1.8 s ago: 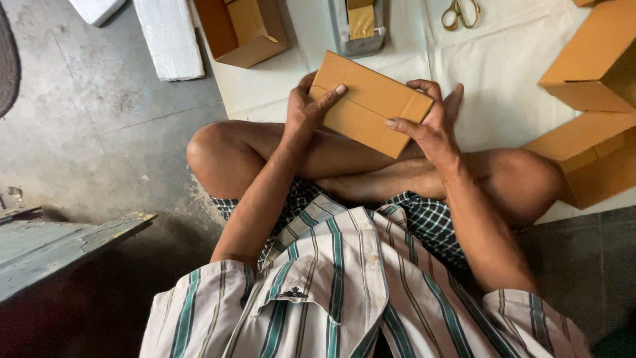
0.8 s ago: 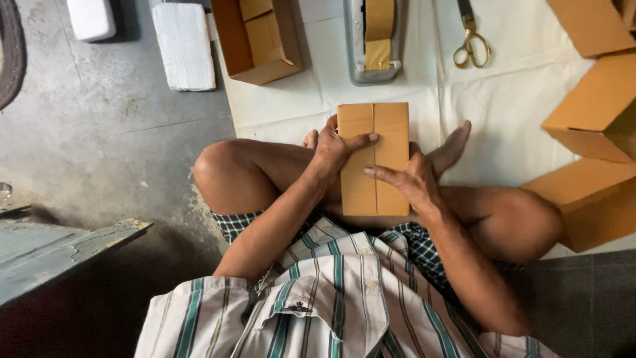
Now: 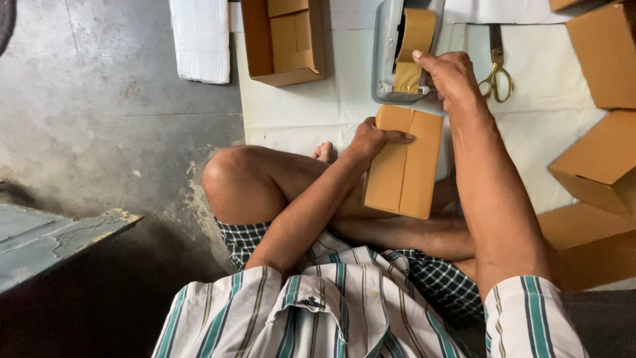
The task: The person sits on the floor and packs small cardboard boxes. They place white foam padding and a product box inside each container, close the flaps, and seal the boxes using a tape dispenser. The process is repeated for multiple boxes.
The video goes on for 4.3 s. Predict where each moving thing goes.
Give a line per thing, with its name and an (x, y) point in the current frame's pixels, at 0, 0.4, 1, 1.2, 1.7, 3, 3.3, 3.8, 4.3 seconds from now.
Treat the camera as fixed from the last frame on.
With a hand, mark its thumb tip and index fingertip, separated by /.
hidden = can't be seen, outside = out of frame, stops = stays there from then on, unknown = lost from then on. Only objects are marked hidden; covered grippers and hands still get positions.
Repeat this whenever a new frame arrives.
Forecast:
small closed cardboard box: (404, 161) (408, 132) (408, 111) (410, 109) (399, 115) (400, 117) stops
brown packing tape strip: (407, 78) (408, 59) (417, 26) (421, 27) (417, 42) (418, 49) (416, 46) (414, 45) (419, 48)
left hand: (407, 137)/(403, 126) (415, 114)/(407, 85) (417, 90)/(394, 62) (418, 88)/(395, 60) (405, 92)/(387, 71) (406, 97)/(387, 73) (406, 95)/(388, 72) (404, 99)/(396, 78) (367, 40)/(407, 66)
right hand: (417, 58)/(428, 76) (409, 57)/(426, 56) (417, 19)/(437, 22) (425, 24)/(436, 34) (422, 66)/(432, 64) (413, 76)/(428, 86) (410, 82)/(445, 72) (401, 85)/(409, 72) (408, 88)/(417, 76)

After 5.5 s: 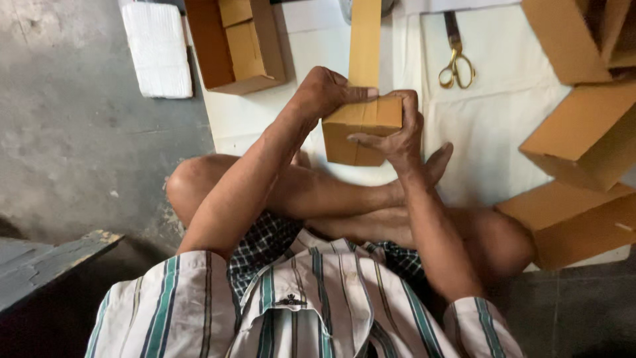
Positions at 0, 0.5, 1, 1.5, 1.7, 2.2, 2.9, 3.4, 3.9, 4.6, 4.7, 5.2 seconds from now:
small closed cardboard box: (361, 129) (365, 130) (364, 135) (368, 142) (367, 147) (364, 140) (362, 138) (371, 139) (371, 137) (370, 133) (371, 133) (371, 140)
brown packing tape strip: (365, 48) (365, 56) (372, 64) (376, 64) (370, 71) (366, 74) (361, 89) (366, 101) (366, 98) (365, 89) (365, 86) (367, 63)
left hand: (376, 94)/(364, 101) (374, 93)/(363, 109) (379, 104)/(366, 121) (328, 38)/(373, 72) (310, 27)/(350, 52) (305, 15)/(338, 27) (343, 76)/(346, 96) (341, 63)/(354, 89) (345, 64)/(355, 91) (357, 72)/(354, 97) (356, 72)/(354, 97) (358, 78)/(354, 102)
right hand: (348, 136)/(390, 101) (356, 141)/(385, 104) (385, 117)/(383, 118) (393, 123)/(382, 129) (395, 125)/(385, 129) (389, 130)/(383, 110) (384, 122)/(379, 104) (396, 124)/(393, 107) (395, 124)/(392, 106) (343, 194)/(369, 148) (336, 184)/(366, 139) (330, 136)/(363, 88)

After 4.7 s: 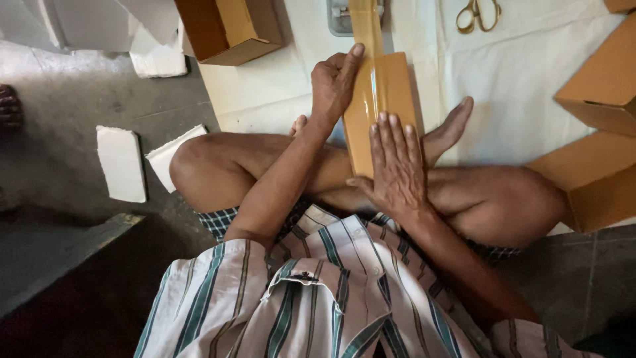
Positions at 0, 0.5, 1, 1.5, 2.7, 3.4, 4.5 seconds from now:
small closed cardboard box: (382, 117) (382, 124) (382, 123) (380, 123) (377, 127) (382, 126) (373, 98)
brown packing tape strip: (370, 62) (369, 33) (374, 37) (371, 40) (367, 31) (378, 4) outside
left hand: (357, 46)/(358, 74) (361, 52)/(359, 80) (383, 72)/(372, 70) (381, 67)/(375, 73) (372, 64)/(367, 81) outside (343, 44)/(321, 1)
right hand: (347, 179)/(376, 125) (334, 129)/(367, 66) (376, 144)/(386, 106) (370, 166)/(427, 101) (372, 136)/(384, 93) (377, 135)/(385, 94) (360, 130)/(387, 81)

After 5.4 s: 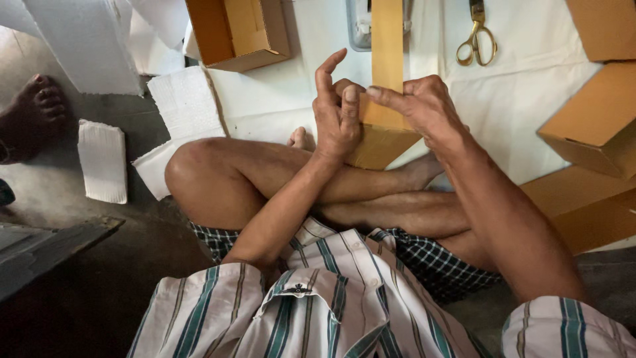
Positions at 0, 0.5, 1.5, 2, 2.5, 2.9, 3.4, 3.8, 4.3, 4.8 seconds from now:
small closed cardboard box: (383, 129) (378, 126) (383, 116) (377, 137) (383, 80) (378, 71) (383, 65) (385, 64) (391, 63) (382, 55)
brown packing tape strip: (388, 50) (380, 49) (388, 32) (383, 46) (383, 26) (379, 32) (385, 27) (385, 22) outside outside
left hand: (352, 86)/(339, 52) (335, 83)/(329, 52) (320, 1)/(381, 15) (350, 101)/(359, 107) (363, 73)/(345, 43) (349, 32)/(340, 23) (342, 15)/(350, 12) (347, 11)/(354, 3) (349, 10)/(352, 1) outside
right hand: (369, 94)/(386, 105) (400, 61)/(390, 90) (387, 145)/(405, 105) (384, 151)/(402, 114) (419, 68)/(404, 51) (402, 69)/(400, 45) (406, 67)/(407, 35) (410, 63)/(411, 33) (417, 60)/(418, 30) (389, 90)/(424, 33)

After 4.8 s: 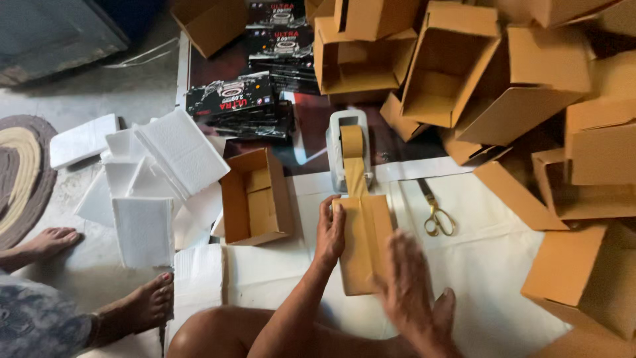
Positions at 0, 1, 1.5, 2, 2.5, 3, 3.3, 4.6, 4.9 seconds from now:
small closed cardboard box: (365, 245) (361, 267) (359, 268) (358, 272) (362, 269) (369, 274) (364, 271) stops
brown packing tape strip: (357, 181) (360, 204) (356, 212) (356, 214) (353, 208) (360, 217) (358, 213) (359, 220) (356, 220)
left hand: (340, 206)/(340, 197) (337, 225)/(339, 214) (335, 224)/(339, 217) (337, 227)/(340, 221) (334, 227)/(338, 221) (319, 204)/(346, 207) (314, 198)/(328, 196) (359, 241)/(339, 225) (358, 243)/(341, 225)
right hand: (370, 279)/(392, 240) (327, 273)/(356, 221) (349, 289)/(379, 245) (349, 275)/(390, 237) (357, 255)/(388, 231) (369, 286)/(369, 268) (368, 285)/(368, 267) (350, 323)/(396, 261) (346, 321)/(398, 259)

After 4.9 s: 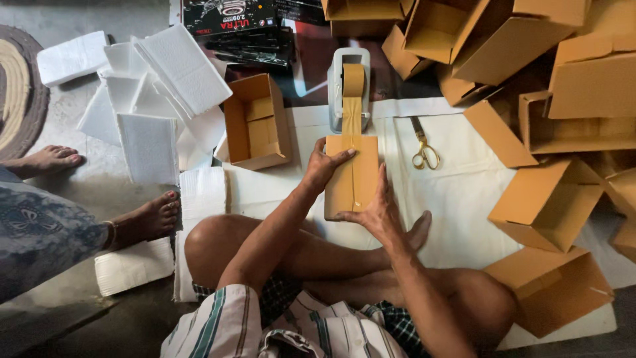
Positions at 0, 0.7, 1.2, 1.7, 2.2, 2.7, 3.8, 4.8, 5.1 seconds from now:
small closed cardboard box: (352, 178) (352, 184) (350, 186) (356, 187) (354, 192) (357, 190) (348, 219) (348, 227) (344, 231)
left hand: (351, 149)/(336, 138) (337, 144)/(334, 140) (348, 129)/(347, 138) (342, 119)/(350, 128) (359, 129)/(356, 134) (360, 129)/(360, 140) (353, 207)/(358, 204) (351, 255)/(356, 226) (339, 244)/(357, 214)
right hand: (338, 216)/(387, 163) (352, 151)/(356, 148) (349, 157)/(353, 146) (352, 154)/(354, 146) (350, 162)/(355, 157) (352, 164)/(357, 157) (345, 237)/(361, 205) (342, 246)/(369, 218) (346, 244)/(364, 217)

